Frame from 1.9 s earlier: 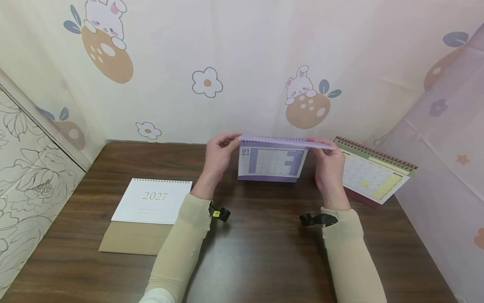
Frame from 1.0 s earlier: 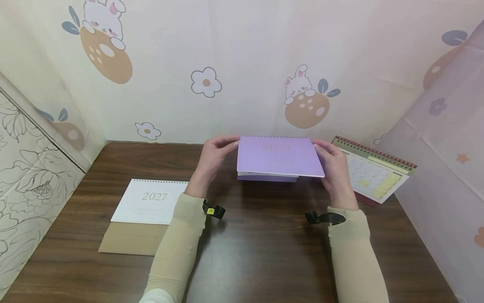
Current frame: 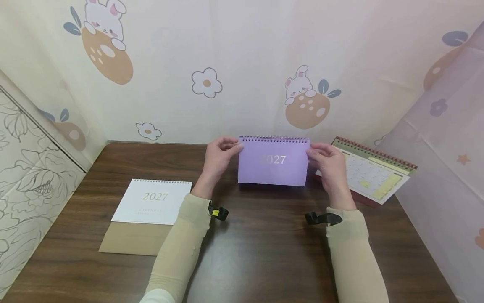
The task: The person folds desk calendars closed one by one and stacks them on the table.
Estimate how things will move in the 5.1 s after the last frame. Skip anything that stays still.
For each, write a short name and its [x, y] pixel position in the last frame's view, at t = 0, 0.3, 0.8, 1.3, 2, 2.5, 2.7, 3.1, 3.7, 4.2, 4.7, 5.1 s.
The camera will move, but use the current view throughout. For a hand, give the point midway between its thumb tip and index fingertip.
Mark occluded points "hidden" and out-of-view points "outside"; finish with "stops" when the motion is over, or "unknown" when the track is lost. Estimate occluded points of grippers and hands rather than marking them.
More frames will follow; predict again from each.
purple desk calendar: [273, 161] [272, 159] [272, 159] [272, 159] [269, 159] [258, 171] [254, 176] [249, 189] [247, 202] [247, 202] [246, 201] [246, 198]
left hand: [248, 144] [248, 145] [248, 150] [248, 154] [245, 154] [231, 166] [226, 171] [219, 185] [216, 202] [215, 211] [214, 211] [214, 207]
right hand: [317, 147] [315, 148] [314, 147] [313, 152] [310, 153] [301, 163] [299, 168] [295, 181] [292, 199] [290, 211] [291, 209] [293, 206]

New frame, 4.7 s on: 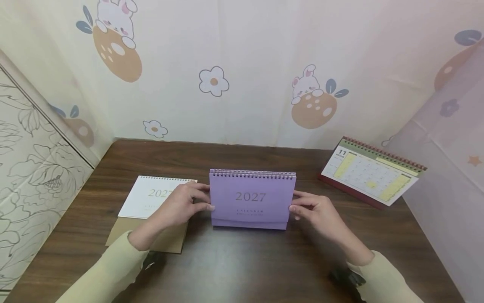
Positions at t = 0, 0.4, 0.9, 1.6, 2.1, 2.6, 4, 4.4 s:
purple desk calendar: [251, 199] [252, 196] [251, 202] [251, 214] stops
left hand: [219, 208] [220, 204] [220, 199] [226, 203] [228, 206] [227, 206] [240, 236] [239, 239]
right hand: [297, 209] [298, 205] [297, 197] [293, 205] [290, 209] [290, 210] [276, 239] [276, 240]

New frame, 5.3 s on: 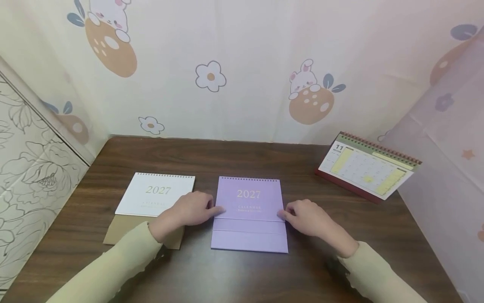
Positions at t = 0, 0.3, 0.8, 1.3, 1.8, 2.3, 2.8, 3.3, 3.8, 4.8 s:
purple desk calendar: [250, 214] [249, 214] [250, 213] [249, 212] [230, 209] [201, 208] [170, 209] [156, 209] [153, 210] [152, 209]
left hand: [222, 213] [225, 214] [226, 214] [224, 207] [206, 199] [176, 200] [148, 196] [136, 197] [133, 200] [177, 192]
right hand: [289, 219] [287, 221] [290, 222] [291, 219] [270, 202] [240, 200] [211, 201] [193, 208] [191, 202] [219, 201]

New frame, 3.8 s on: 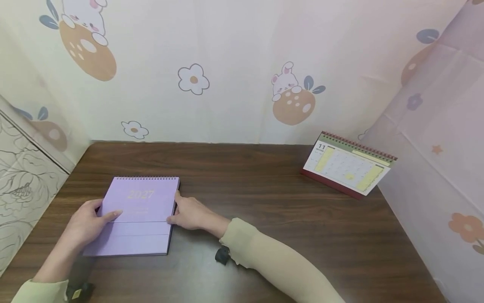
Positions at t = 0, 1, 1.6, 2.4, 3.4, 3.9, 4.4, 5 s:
red desk calendar: [349, 165] [349, 165] [349, 165] [349, 165] [350, 168] [345, 170] [326, 166] [332, 167]
left hand: [116, 207] [162, 197] [236, 204] [306, 163] [336, 153] [328, 146] [306, 142] [312, 142]
right hand: [177, 206] [205, 204] [278, 180] [395, 160] [392, 164] [388, 164] [366, 160] [372, 161]

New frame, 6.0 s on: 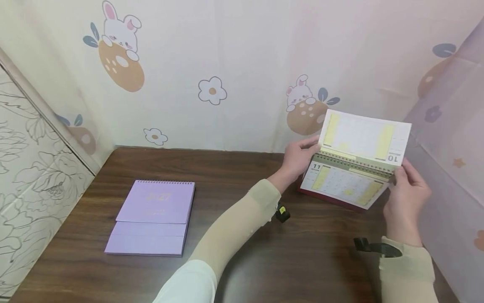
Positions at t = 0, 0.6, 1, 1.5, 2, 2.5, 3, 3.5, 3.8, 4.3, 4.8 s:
red desk calendar: [349, 177] [349, 177] [349, 177] [352, 178] [353, 182] [348, 182] [345, 180] [345, 179] [344, 179] [341, 176] [322, 173]
left hand: [330, 141] [330, 145] [329, 148] [328, 149] [327, 156] [324, 160] [322, 162] [321, 163] [321, 163] [317, 159] [298, 156]
right hand: [408, 161] [413, 167] [412, 170] [414, 173] [405, 176] [402, 178] [397, 177] [396, 179] [395, 179] [392, 176] [370, 172]

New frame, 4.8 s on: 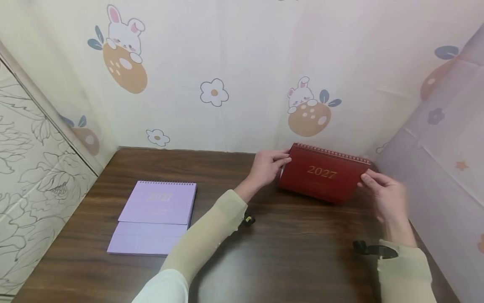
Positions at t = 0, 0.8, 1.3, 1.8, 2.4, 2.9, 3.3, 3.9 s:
red desk calendar: [323, 174] [283, 183] [263, 191] [250, 199] [251, 200] [252, 199] [252, 200] [254, 196]
left hand: [299, 158] [257, 169] [235, 179] [222, 190] [223, 196] [223, 202] stops
right hand: [372, 174] [329, 176] [308, 184] [295, 194] [295, 198] [293, 209] [293, 210] [297, 205]

